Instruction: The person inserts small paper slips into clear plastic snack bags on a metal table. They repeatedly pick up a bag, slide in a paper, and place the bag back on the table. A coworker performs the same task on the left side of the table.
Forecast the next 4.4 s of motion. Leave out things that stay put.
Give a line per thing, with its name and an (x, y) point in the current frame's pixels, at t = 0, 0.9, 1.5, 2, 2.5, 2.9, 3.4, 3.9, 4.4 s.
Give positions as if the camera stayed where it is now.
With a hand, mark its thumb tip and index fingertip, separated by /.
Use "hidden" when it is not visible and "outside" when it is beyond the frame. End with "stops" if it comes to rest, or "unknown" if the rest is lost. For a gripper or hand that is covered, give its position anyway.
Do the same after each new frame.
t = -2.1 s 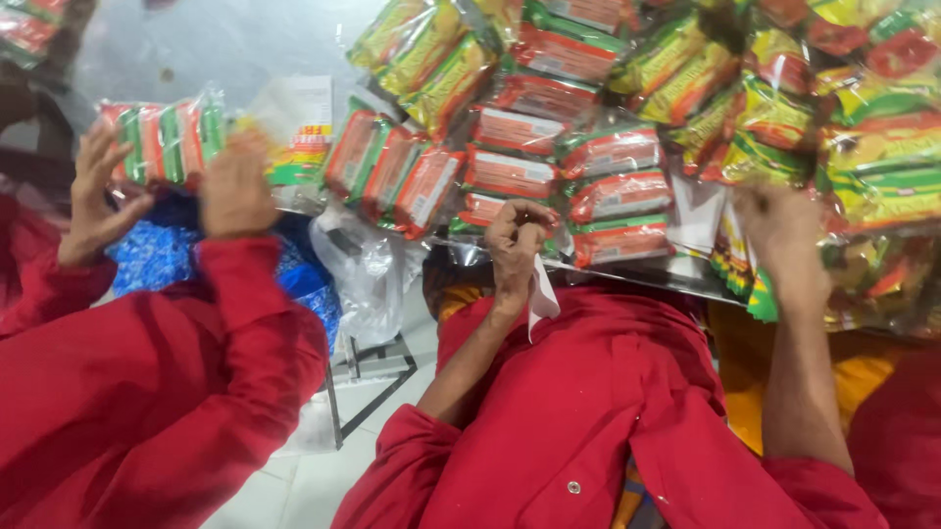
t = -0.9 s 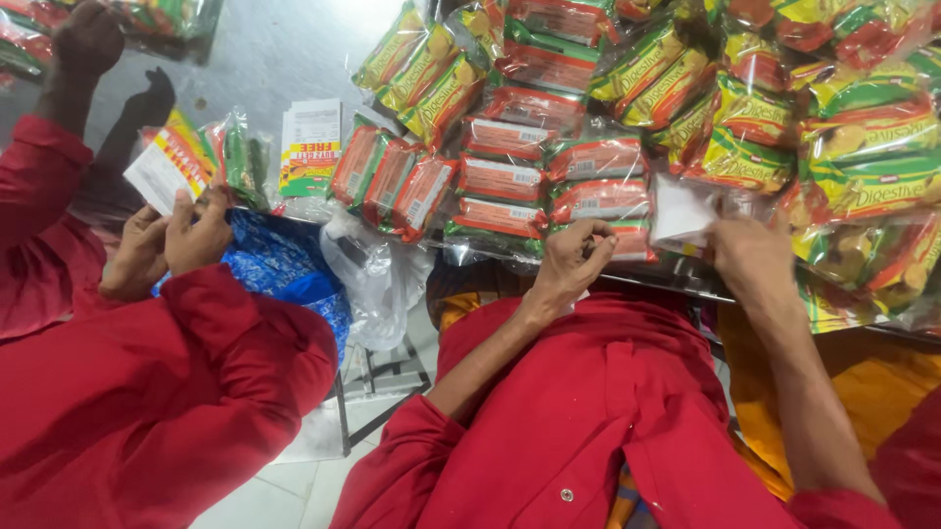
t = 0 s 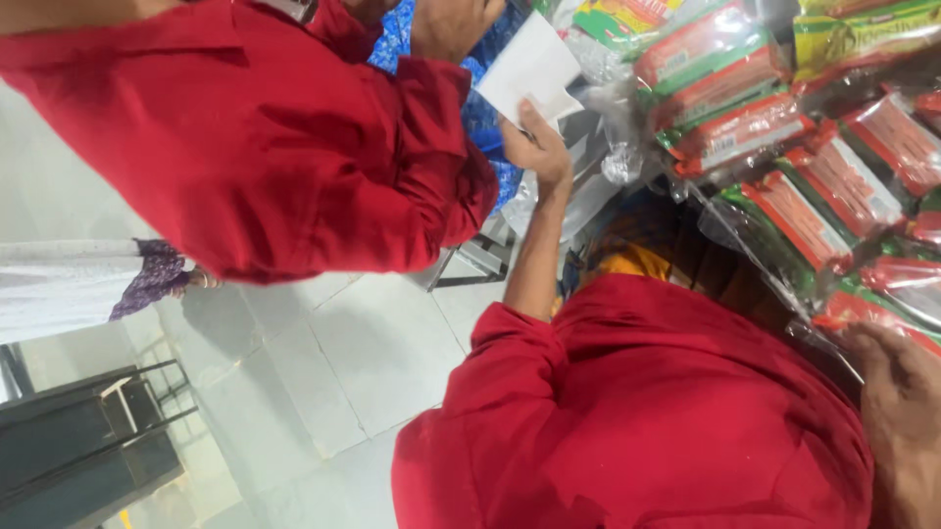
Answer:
left hand: (534, 107)/(531, 98) (715, 197)/(705, 155) (867, 387)/(922, 389) (885, 371)/(934, 367) (909, 381)/(931, 373) (934, 355)/(935, 359) (911, 423)/outside (920, 431)/outside (933, 423)/(931, 425)
right hand: (862, 338)/(854, 331) outside outside outside outside outside outside outside outside

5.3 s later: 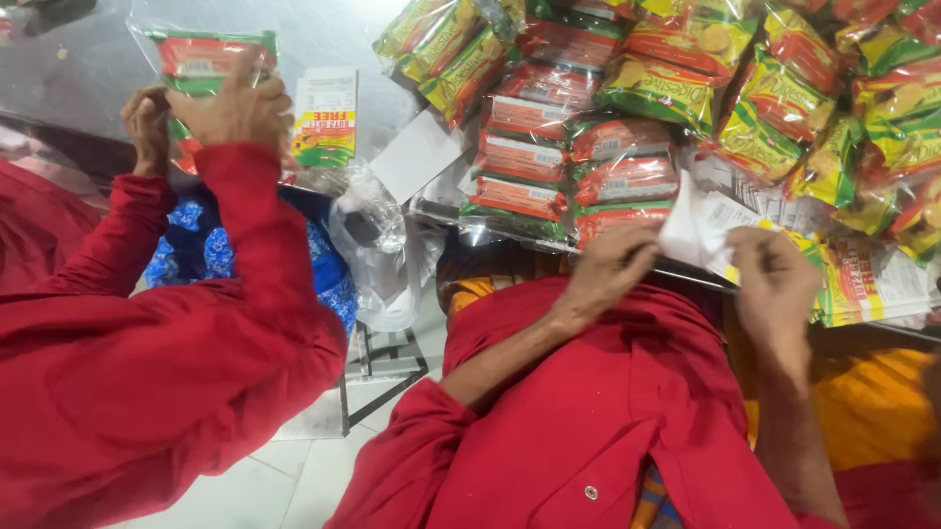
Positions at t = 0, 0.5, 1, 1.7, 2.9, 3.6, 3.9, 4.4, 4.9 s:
clear bag of red and green biscuit packs: (625, 181) (625, 181) (625, 181) (645, 184) hidden hidden hidden hidden hidden
yellow, green and white promo label: (735, 235) (674, 171) (630, 179) (646, 163) hidden hidden hidden hidden hidden
white backing paper slip: (682, 223) (470, 218) (498, 215) (586, 210) (383, 243) stops
yellow, green and white promo label: hidden hidden hidden hidden (734, 252) (718, 257) (719, 240) (715, 203) (726, 233)
left hand: (650, 249)/(653, 236) (418, 246)/(423, 252) (446, 241)/(451, 246) (549, 207)/(543, 200) (540, 254)/(536, 193) (613, 270)/(613, 237) (660, 237)/(654, 212) (666, 217)/(669, 214) (679, 230)/(677, 204)
right hand: (746, 238)/(738, 239) (713, 201)/(715, 189) (610, 187)/(612, 145) (667, 201)/(667, 186) (763, 249)/(767, 237) (713, 219)/(731, 212) (749, 195)/(748, 198) (688, 230)/(708, 207) (694, 234)/(686, 231)

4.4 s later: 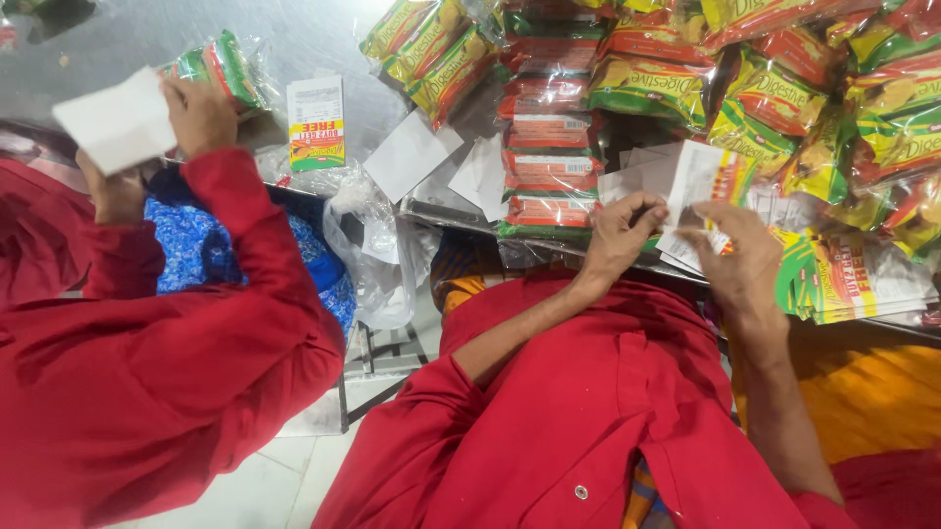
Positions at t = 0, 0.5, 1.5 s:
yellow, green and white promo label: (709, 198) (720, 228) (588, 171)
left hand: (661, 212)/(664, 209) (673, 225)/(670, 200) (420, 243)/(419, 239)
right hand: (681, 225)/(701, 202) (688, 229)/(681, 226) (621, 203)/(611, 194)

